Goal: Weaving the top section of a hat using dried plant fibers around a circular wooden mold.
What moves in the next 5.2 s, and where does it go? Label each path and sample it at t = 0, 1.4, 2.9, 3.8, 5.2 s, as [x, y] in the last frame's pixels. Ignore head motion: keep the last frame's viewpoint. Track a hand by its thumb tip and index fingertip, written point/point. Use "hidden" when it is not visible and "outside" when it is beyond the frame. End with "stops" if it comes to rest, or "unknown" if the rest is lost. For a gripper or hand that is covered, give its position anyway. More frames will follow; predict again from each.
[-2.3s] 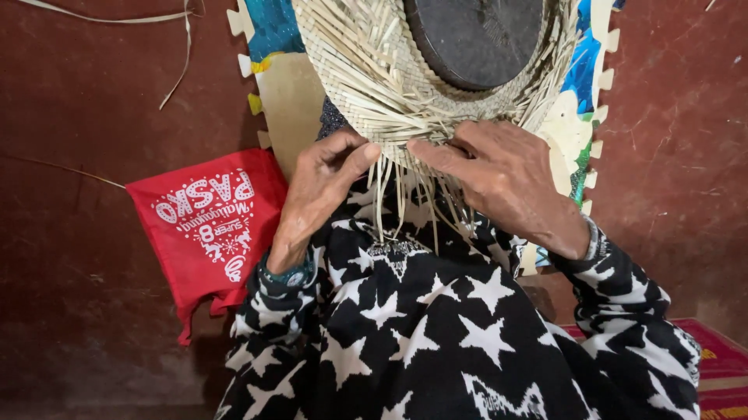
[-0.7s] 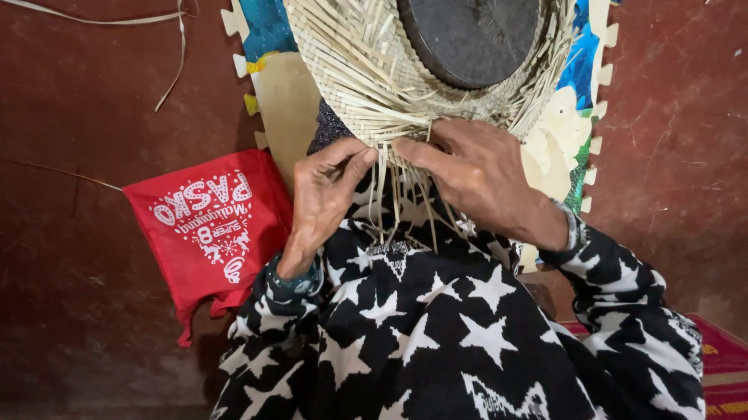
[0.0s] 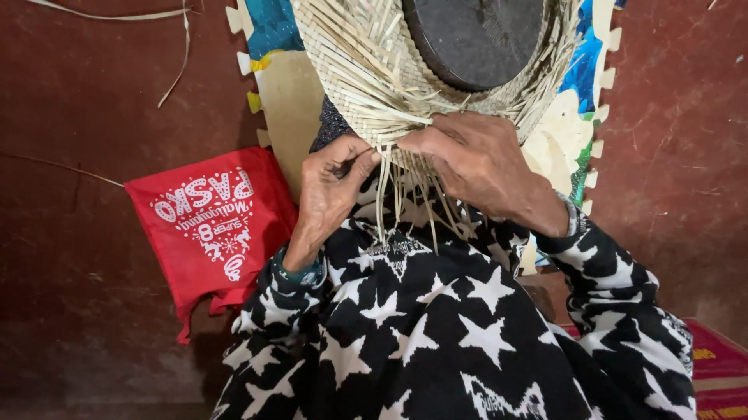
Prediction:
left hand: [384, 151]/[380, 165] [391, 197]/[400, 193] [393, 151]/[395, 131] [374, 129]/[375, 142] [384, 131]/[385, 142]
right hand: [430, 134]/[403, 141] [423, 139]/[409, 143] [441, 147]/[406, 139] [527, 135]/[483, 138] [434, 123]/[399, 124]

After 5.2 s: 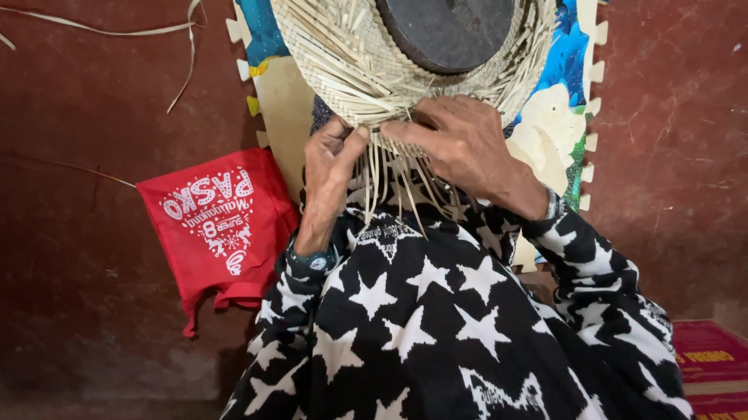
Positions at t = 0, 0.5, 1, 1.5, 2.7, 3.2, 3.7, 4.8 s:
left hand: [372, 129]/[375, 141] [367, 137]/[369, 142] [362, 143]/[364, 152] [362, 141]/[363, 150] [357, 180]/[359, 172] [363, 148]/[363, 145] [360, 145]/[361, 139] [375, 141]/[369, 140]
right hand: [423, 122]/[387, 123] [426, 123]/[394, 130] [422, 127]/[382, 129] [415, 124]/[383, 130] [407, 131]/[400, 133] [404, 131]/[395, 134] [403, 132]/[394, 133] [416, 135]/[378, 127]

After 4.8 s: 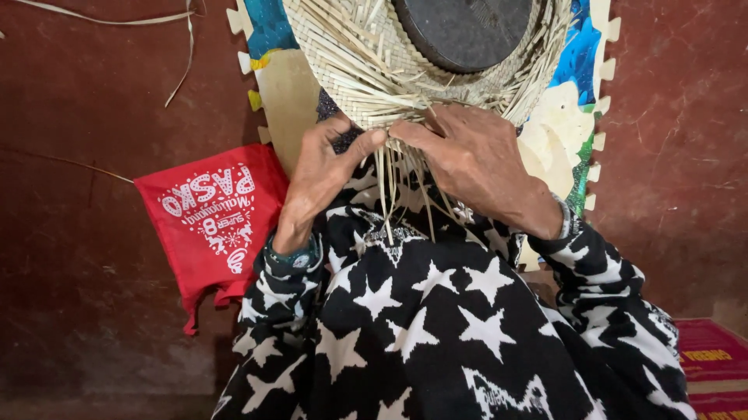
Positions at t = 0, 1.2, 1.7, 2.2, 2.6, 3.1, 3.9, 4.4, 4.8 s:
left hand: [382, 136]/[376, 135] [379, 132]/[373, 151] [374, 131]/[373, 150] [380, 142]/[382, 143] [382, 146]/[387, 146] [378, 149]/[378, 138] [376, 151]/[373, 135] [378, 155]/[386, 150] [375, 155]/[376, 150]
right hand: [425, 130]/[387, 121] [459, 131]/[427, 130] [441, 134]/[407, 128] [427, 134]/[406, 126] [430, 127]/[411, 134] [436, 135]/[401, 129] [423, 128]/[410, 131] [422, 131]/[418, 134] [421, 131]/[411, 133]

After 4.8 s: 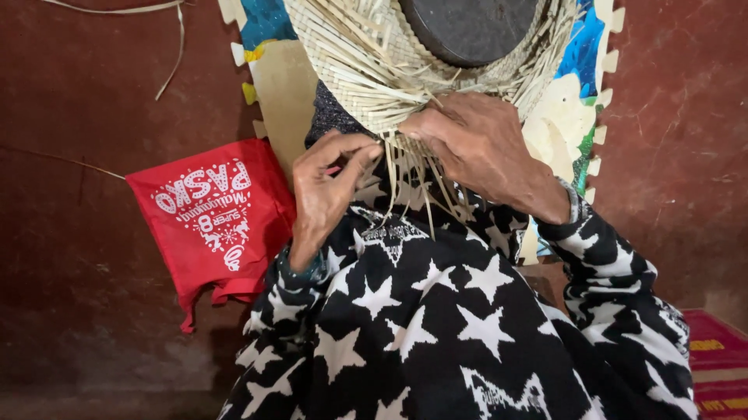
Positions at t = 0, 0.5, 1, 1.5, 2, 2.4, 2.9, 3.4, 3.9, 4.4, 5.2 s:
left hand: [377, 151]/[378, 147] [384, 142]/[379, 140] [384, 143]/[379, 136] [385, 142]/[367, 124] [386, 130]/[384, 145] [386, 127]/[384, 145] [399, 183]/[394, 173] [393, 147]/[387, 148] [393, 143]/[389, 144] [391, 136]/[395, 116] [383, 144]/[390, 149]
right hand: [425, 127]/[414, 129] [424, 126]/[416, 127] [423, 128]/[414, 128] [440, 136]/[405, 120] [469, 118]/[439, 108] [550, 90]/[514, 87] [463, 137]/[434, 136] [449, 128]/[416, 122] [440, 128]/[417, 119] [433, 132]/[414, 120] [444, 132]/[419, 133]

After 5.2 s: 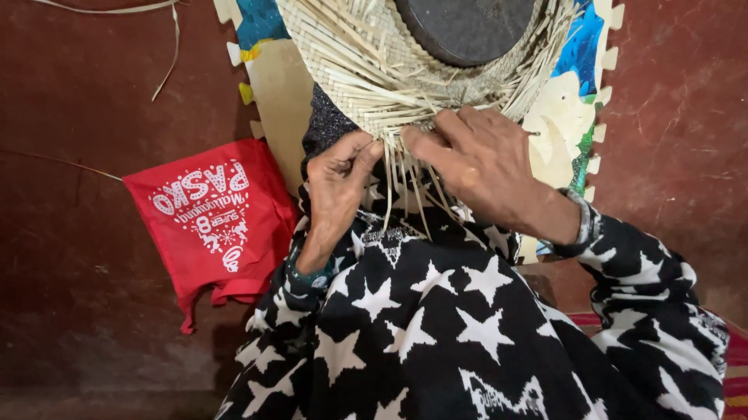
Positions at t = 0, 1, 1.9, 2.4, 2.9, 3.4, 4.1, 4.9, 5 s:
thin dark metal weaving needle: [533, 133] [531, 119] hidden hidden hidden hidden [409, 133] hidden hidden
left hand: [377, 145]/[384, 150] [385, 141]/[386, 157] [388, 144]/[389, 159] [372, 137]/[383, 137] [367, 170]/[351, 125] [376, 153]/[384, 135] [380, 162]/[380, 146] [383, 148]/[381, 141] [382, 149]/[378, 138]
right hand: [439, 132]/[414, 133] [435, 121]/[415, 126] [441, 118]/[414, 124] [433, 112]/[412, 123] [427, 124]/[419, 122] [425, 125]/[417, 122] [425, 123]/[423, 126] [414, 130]/[417, 129] [415, 129]/[421, 132]

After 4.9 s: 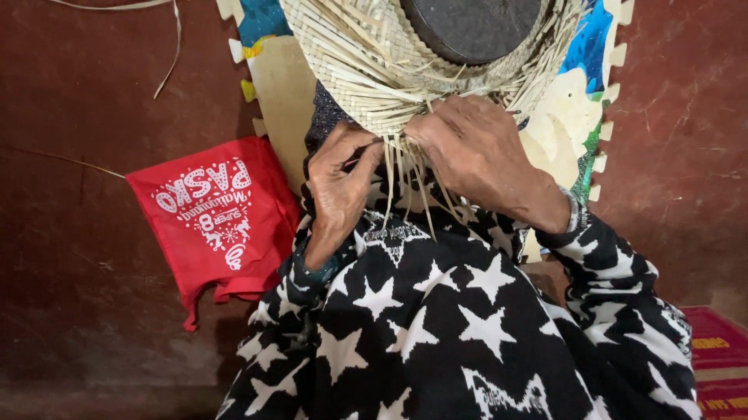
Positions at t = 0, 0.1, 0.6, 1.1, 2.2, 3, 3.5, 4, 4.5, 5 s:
left hand: [385, 149]/[382, 142] [384, 150]/[380, 139] [382, 152]/[376, 136] [386, 151]/[363, 128] [409, 145]/[402, 156] [381, 118]/[368, 145] [386, 128]/[380, 141] [391, 130]/[372, 154] [387, 136]/[386, 142] [394, 138]/[391, 134]
right hand: [416, 131]/[419, 131] [417, 131]/[423, 134] [420, 131]/[424, 134] [427, 128]/[421, 128] [479, 133]/[426, 134] [469, 133]/[433, 135] [468, 138]/[423, 132] [453, 133]/[420, 127] [445, 130]/[414, 120] [452, 129]/[415, 117]

